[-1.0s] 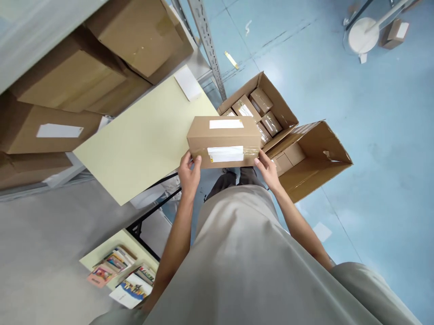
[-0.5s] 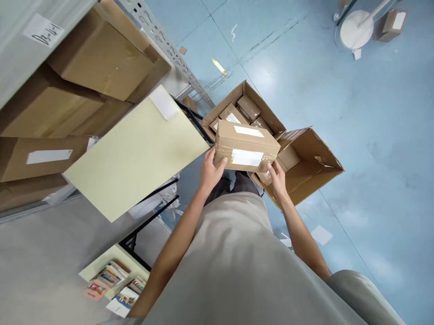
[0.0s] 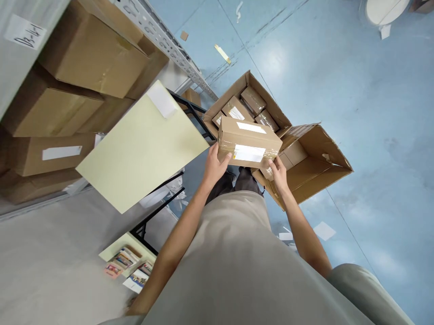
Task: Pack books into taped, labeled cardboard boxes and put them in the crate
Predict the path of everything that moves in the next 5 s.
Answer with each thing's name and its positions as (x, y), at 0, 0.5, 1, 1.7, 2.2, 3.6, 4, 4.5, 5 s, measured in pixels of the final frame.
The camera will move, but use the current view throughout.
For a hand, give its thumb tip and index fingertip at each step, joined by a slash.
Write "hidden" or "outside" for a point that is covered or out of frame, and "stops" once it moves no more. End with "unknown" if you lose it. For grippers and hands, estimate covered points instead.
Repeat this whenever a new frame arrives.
long taped cardboard box with two white labels: (249, 144) (247, 140) (306, 158) (299, 172) (287, 154) stops
taped cardboard box with white label: (236, 111) (236, 111) (236, 111) (236, 111) (236, 111) (235, 111) (241, 110) (260, 177) (293, 201)
left hand: (229, 154)/(222, 140) (230, 153)/(221, 140) (287, 195)/(285, 175) (296, 187)/(292, 170) (250, 188)/(245, 180) (231, 143)/(229, 139) (237, 155)/(236, 150) (245, 170)/(235, 158) (275, 193)/(277, 184)
right hand: (269, 159)/(268, 151) (269, 159)/(269, 148) (317, 203)/(323, 193) unknown

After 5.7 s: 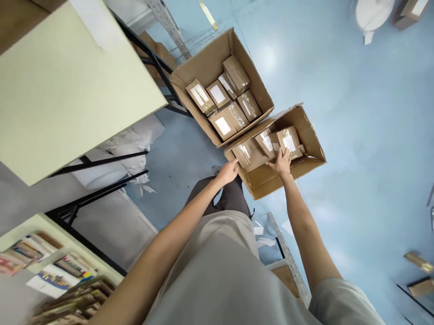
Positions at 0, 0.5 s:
taped cardboard box with white label: (288, 143) (253, 157)
left hand: (236, 168)/(240, 160) (166, 177)/(165, 162)
right hand: (262, 160)/(279, 149) (198, 158)/(200, 145)

